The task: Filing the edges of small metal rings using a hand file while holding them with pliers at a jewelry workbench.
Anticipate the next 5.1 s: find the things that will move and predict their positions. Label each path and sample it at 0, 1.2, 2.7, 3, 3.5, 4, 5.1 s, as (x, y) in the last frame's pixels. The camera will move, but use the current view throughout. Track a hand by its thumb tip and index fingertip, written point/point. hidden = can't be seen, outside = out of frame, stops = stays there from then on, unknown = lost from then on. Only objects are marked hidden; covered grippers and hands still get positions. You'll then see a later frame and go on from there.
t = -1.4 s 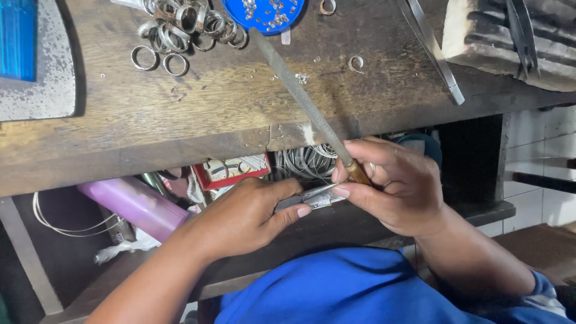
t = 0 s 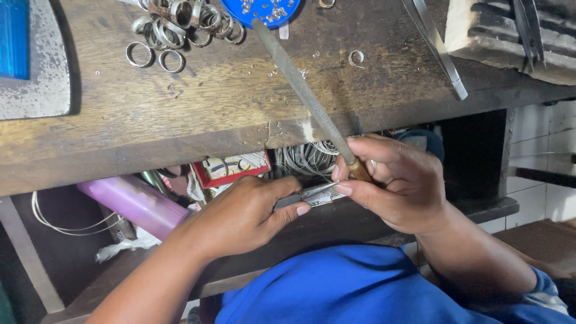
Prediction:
hand file with wooden handle: (340, 144) (349, 141) (338, 164) (361, 181) (349, 180) (355, 160) (346, 125)
dark needle-nose pliers: (295, 198) (282, 170) (286, 172) (287, 171) (287, 172) (287, 171) (283, 180)
left hand: (306, 209)/(297, 201) (291, 177)/(277, 177) (288, 180)/(280, 178) (288, 179)/(280, 176) (289, 178)/(280, 177) (286, 180)/(280, 177) (293, 188)/(280, 192)
right hand: (334, 185)/(348, 146) (366, 175)/(358, 137) (358, 187)/(342, 164) (383, 207)/(371, 182) (372, 208)/(357, 183) (380, 194)/(369, 167) (368, 161)/(360, 130)

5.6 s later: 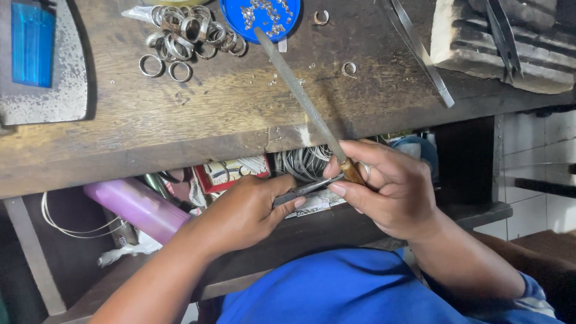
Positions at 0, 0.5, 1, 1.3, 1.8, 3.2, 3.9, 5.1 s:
hand file with wooden handle: (335, 147) (336, 147) (335, 148) (335, 147) (335, 147) (350, 168) (351, 189) (342, 183)
dark needle-nose pliers: (292, 195) (291, 197) (291, 198) (291, 199) (292, 199) (280, 174) stops
left hand: (301, 203)/(282, 205) (304, 209)/(290, 204) (301, 208)/(287, 206) (301, 209)/(290, 206) (303, 210)/(294, 205) (290, 180)/(276, 184) stops
right hand: (332, 188)/(340, 143) (330, 182)/(337, 148) (328, 188)/(341, 146) (328, 185)/(341, 147) (327, 187)/(337, 146) (374, 195)/(360, 168) (371, 211)/(357, 188) (361, 206)/(347, 181)

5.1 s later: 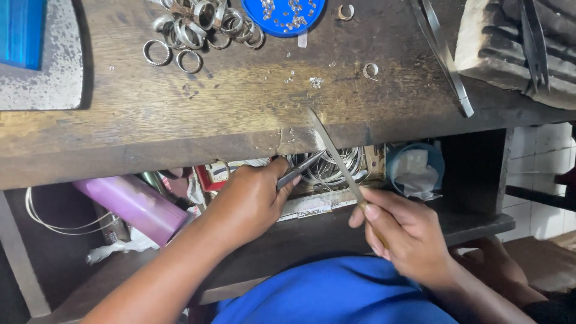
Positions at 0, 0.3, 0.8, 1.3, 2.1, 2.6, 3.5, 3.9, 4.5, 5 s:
hand file with wooden handle: (354, 187) (354, 187) (370, 134) (350, 156) (353, 151) (352, 149) (370, 193) (370, 194) (348, 149) (353, 157)
dark needle-nose pliers: (291, 176) (290, 175) (291, 185) (297, 202) (299, 202) (298, 201) (289, 173) (290, 174) (296, 194) (296, 202)
left hand: (296, 182)/(283, 180) (294, 181)/(283, 180) (299, 194)/(286, 192) (309, 211)/(298, 206) (311, 214)/(297, 209) (310, 212)/(297, 203) (288, 183)/(283, 179) (286, 185)/(279, 180) (299, 203)/(297, 196) (309, 212)/(298, 207)
right hand: (373, 212)/(360, 186) (376, 216)/(362, 187) (377, 176)/(384, 136) (345, 190)/(352, 162) (340, 195)/(355, 156) (340, 195)/(355, 150) (391, 213)/(375, 188) (392, 215)/(377, 190) (347, 185)/(356, 145) (343, 193)/(353, 159)

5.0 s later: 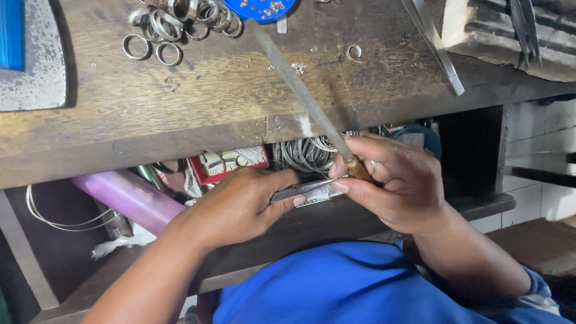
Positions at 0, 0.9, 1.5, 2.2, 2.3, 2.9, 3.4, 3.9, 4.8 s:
hand file with wooden handle: (339, 144) (362, 169) (362, 180) (364, 179) (348, 165) (340, 155) (336, 150) (332, 131) (372, 22)
dark needle-nose pliers: (288, 193) (280, 166) (283, 167) (283, 166) (281, 166) (281, 166) (280, 166) (285, 183) (213, 93)
left hand: (301, 202)/(291, 197) (284, 173)/(272, 174) (277, 178)/(271, 172) (281, 176)/(271, 173) (278, 177)/(270, 172) (276, 178)/(271, 173) (278, 178)/(270, 174) (280, 192)/(279, 182) (257, 101)/(250, 117)
right hand: (331, 180)/(339, 146) (386, 192)/(370, 165) (385, 203)/(370, 177) (385, 199)/(367, 173) (369, 182)/(350, 160) (361, 173)/(344, 153) (359, 166)/(345, 149) (333, 172)/(337, 125) (368, 65)/(357, 23)

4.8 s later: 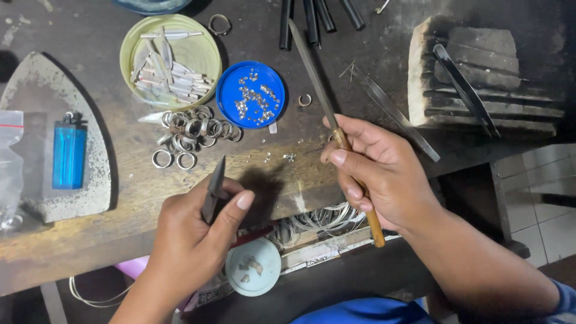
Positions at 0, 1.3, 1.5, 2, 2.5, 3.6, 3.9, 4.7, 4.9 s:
hand file with wooden handle: (334, 124) (351, 126) (352, 127) (337, 107) (336, 105) (335, 106) (381, 99) (347, 106) (350, 108)
dark needle-nose pliers: (212, 193) (185, 204) (193, 221) (275, 255) (280, 257) (273, 256) (272, 259) (256, 250) (245, 240)
left hand: (246, 196)/(243, 206) (226, 203)/(226, 209) (232, 219)/(231, 222) (260, 263)/(256, 243) (263, 269)/(257, 243) (254, 255)/(255, 243) (250, 260)/(261, 240) (267, 241)/(267, 231) (264, 235)/(261, 226)
right hand: (335, 157)/(324, 123) (333, 157)/(328, 113) (329, 163)/(326, 120) (302, 155)/(308, 105) (295, 145)/(310, 95) (296, 149)/(309, 97) (363, 128)/(356, 94) (380, 127)/(352, 105) (379, 129)/(351, 109)

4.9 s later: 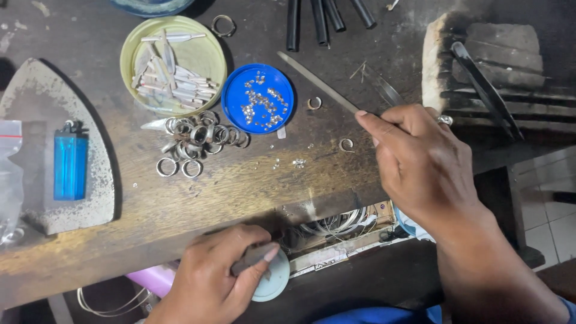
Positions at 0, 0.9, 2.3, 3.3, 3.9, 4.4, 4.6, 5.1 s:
dark needle-nose pliers: (252, 258) (174, 210) (291, 256) stops
left hand: (272, 252)/(268, 242) (217, 221)/(222, 223) (300, 267)/(296, 243) (296, 264)/(291, 241) (300, 268)/(293, 265) (298, 268)/(293, 253) (298, 266)/(293, 255) (296, 267)/(290, 260)
right hand: (391, 137)/(361, 116) (281, 164)/(269, 158) (330, 219)/(328, 225) (328, 222)/(327, 227) (329, 236)/(320, 228) stops

